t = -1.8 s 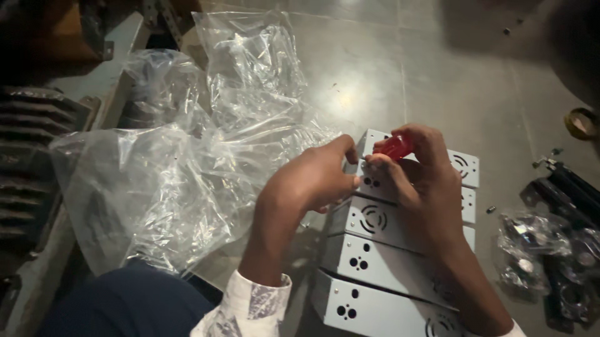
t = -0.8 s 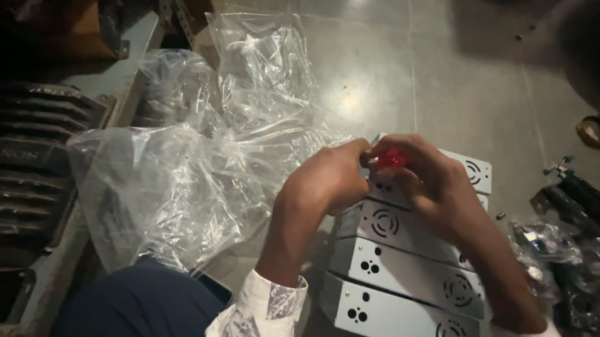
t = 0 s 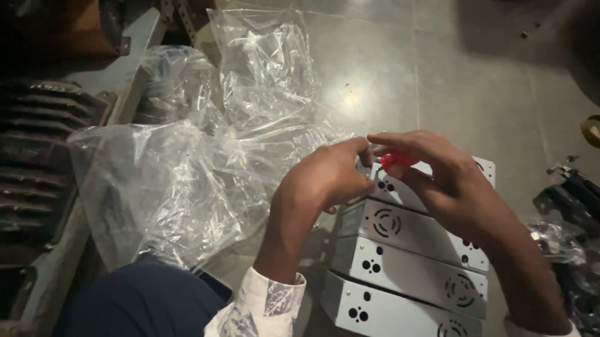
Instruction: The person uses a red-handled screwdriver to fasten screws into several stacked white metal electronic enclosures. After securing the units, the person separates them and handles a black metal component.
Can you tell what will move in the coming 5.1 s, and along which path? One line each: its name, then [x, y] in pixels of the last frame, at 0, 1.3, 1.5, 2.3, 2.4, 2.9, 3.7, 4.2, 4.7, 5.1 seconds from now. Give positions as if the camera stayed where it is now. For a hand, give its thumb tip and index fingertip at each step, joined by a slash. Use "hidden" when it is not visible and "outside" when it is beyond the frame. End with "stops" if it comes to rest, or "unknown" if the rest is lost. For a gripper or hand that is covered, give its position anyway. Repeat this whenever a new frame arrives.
left hand: [372, 187]/[367, 164] [373, 187]/[368, 165] [375, 186]/[366, 168] [372, 177]/[367, 155] [371, 173]/[373, 157] [378, 171]/[383, 151] [373, 170]/[378, 156] [379, 171]/[383, 148] [385, 169]/[384, 146] [376, 173]/[386, 154]
right hand: [395, 177]/[372, 139] [389, 173]/[376, 139] [394, 158]/[390, 121] [395, 168]/[393, 134] [393, 170]/[397, 136] [393, 173]/[393, 141] [393, 169]/[391, 131] [396, 182]/[392, 131] [392, 169]/[395, 133] [400, 173]/[392, 137]

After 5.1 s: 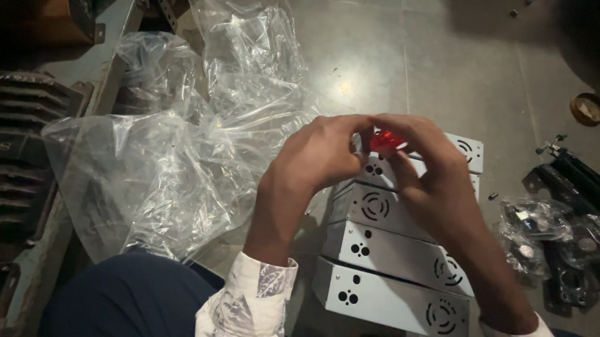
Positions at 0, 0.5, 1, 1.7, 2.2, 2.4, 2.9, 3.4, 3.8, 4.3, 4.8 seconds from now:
red-handled screwdriver: [383, 141] [514, 167] [578, 179] [536, 207] [561, 217] [568, 223] [553, 205] [539, 187] [389, 204] [365, 210] [361, 225]
left hand: [360, 155]/[371, 135] [370, 148]/[359, 143] [378, 154]/[363, 148] [369, 140]/[357, 156] [525, 169]/[502, 182] [534, 176]/[501, 187] [408, 154]/[382, 154] [363, 206]/[351, 210] [352, 206]/[342, 206] [342, 206]/[335, 203] [339, 195]/[339, 202]
right hand: [383, 153]/[373, 116] [515, 176]/[529, 140] [585, 178]/[591, 142] [511, 188]/[498, 197] [513, 197]/[514, 181] [520, 197]/[524, 191] [472, 245]/[477, 241] [519, 202]/[540, 169] [377, 215]/[389, 188] [372, 231]/[353, 190] [370, 248]/[336, 214]

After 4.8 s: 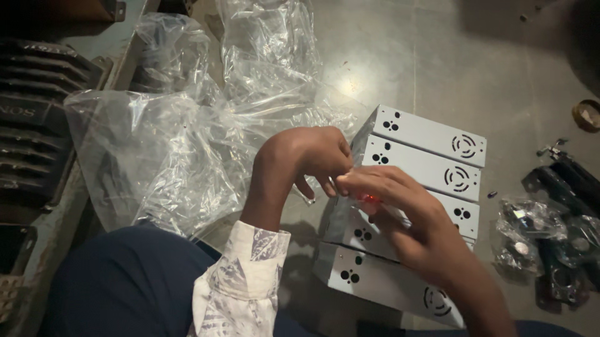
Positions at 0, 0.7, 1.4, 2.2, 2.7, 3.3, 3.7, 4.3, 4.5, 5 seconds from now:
red-handled screwdriver: [370, 199] [368, 196] [375, 190] [371, 186] [372, 193] [389, 190] [380, 199] [375, 201] [378, 200] [453, 189]
left hand: [348, 175]/[347, 184] [352, 183]/[347, 186] [354, 186]/[348, 189] [353, 187]/[348, 185] [355, 189]/[348, 188] [360, 183]/[338, 184] [345, 173]/[332, 160] [356, 214]/[357, 184] [354, 208]/[362, 184] [348, 206]/[352, 203]
right hand: [378, 223]/[348, 187] [364, 213]/[346, 184] [373, 201]/[364, 166] [371, 206]/[368, 171] [375, 207]/[359, 181] [382, 206]/[380, 174] [385, 206]/[368, 181] [373, 209]/[370, 179] [376, 222]/[374, 183] [449, 192]/[460, 164]

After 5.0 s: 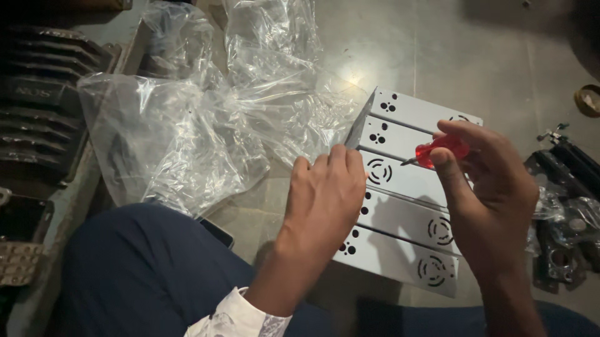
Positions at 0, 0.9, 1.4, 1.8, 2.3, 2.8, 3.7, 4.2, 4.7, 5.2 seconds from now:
red-handled screwdriver: [439, 153] [439, 179] [440, 184] [437, 187] [520, 175] [473, 177] [376, 180] [369, 179] [358, 188] [364, 185]
left hand: [343, 176]/[346, 173] [358, 160]/[349, 166] [391, 152]/[382, 164] [395, 156]/[391, 162] [379, 148]/[372, 152] [352, 177]/[346, 177] [346, 211]/[336, 210] [343, 213]/[330, 214] [323, 217]/[328, 210] [328, 219]/[329, 218]
right hand: [435, 156]/[445, 129] [407, 167]/[405, 173] [399, 174]/[400, 165] [401, 177]/[405, 163] [484, 175]/[495, 166] [466, 211]/[470, 203] [366, 189]/[374, 160] [358, 186]/[368, 156] [357, 197]/[336, 167] [360, 205]/[343, 165]

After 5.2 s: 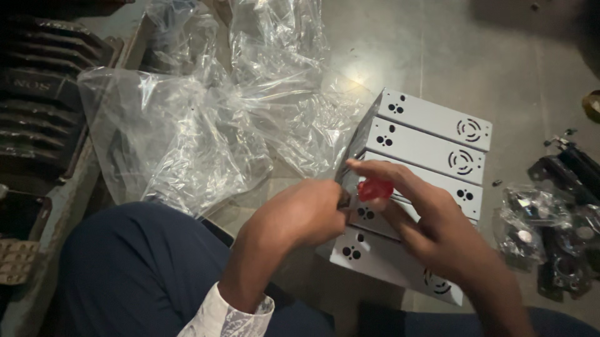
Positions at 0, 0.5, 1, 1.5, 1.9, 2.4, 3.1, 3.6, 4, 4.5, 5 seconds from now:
left hand: [334, 223]/[334, 222] [344, 218]/[332, 216] [341, 218]/[345, 216] [349, 218]/[341, 216] [352, 219]/[338, 217] [341, 218]/[340, 215] [356, 220]/[338, 210] [349, 195]/[360, 169] [347, 201]/[349, 180] [339, 199]/[362, 172] [350, 201]/[353, 181]
right hand: [369, 210]/[352, 168] [362, 206]/[351, 162] [365, 212]/[342, 175] [365, 197]/[373, 157] [366, 199]/[357, 169] [364, 206]/[359, 169] [357, 215]/[356, 169] [374, 205]/[367, 168] [368, 206]/[361, 162] [372, 208]/[366, 165] [374, 203]/[366, 169]

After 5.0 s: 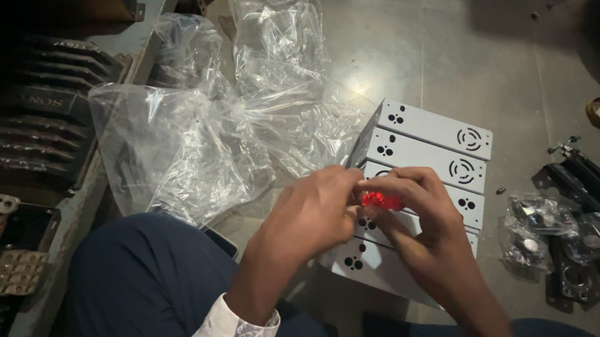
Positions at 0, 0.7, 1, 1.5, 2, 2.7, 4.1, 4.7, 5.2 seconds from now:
red-handled screwdriver: [380, 200] [452, 189] [430, 215] [446, 212] [458, 207] [476, 199] [360, 247] [363, 240] [352, 246]
left hand: [351, 212]/[354, 191] [357, 212]/[349, 199] [363, 198]/[354, 197] [401, 181]/[390, 188] [370, 177]/[364, 179] [353, 276]/[355, 210] [342, 278]/[337, 226] [340, 273]/[331, 227] [343, 277]/[334, 217]
right hand: [375, 214]/[366, 181] [464, 181]/[451, 159] [401, 211]/[398, 201] [406, 200]/[409, 189] [494, 222]/[497, 216] [467, 216]/[479, 185] [366, 266]/[345, 235] [353, 258]/[355, 221] [346, 264]/[341, 229]

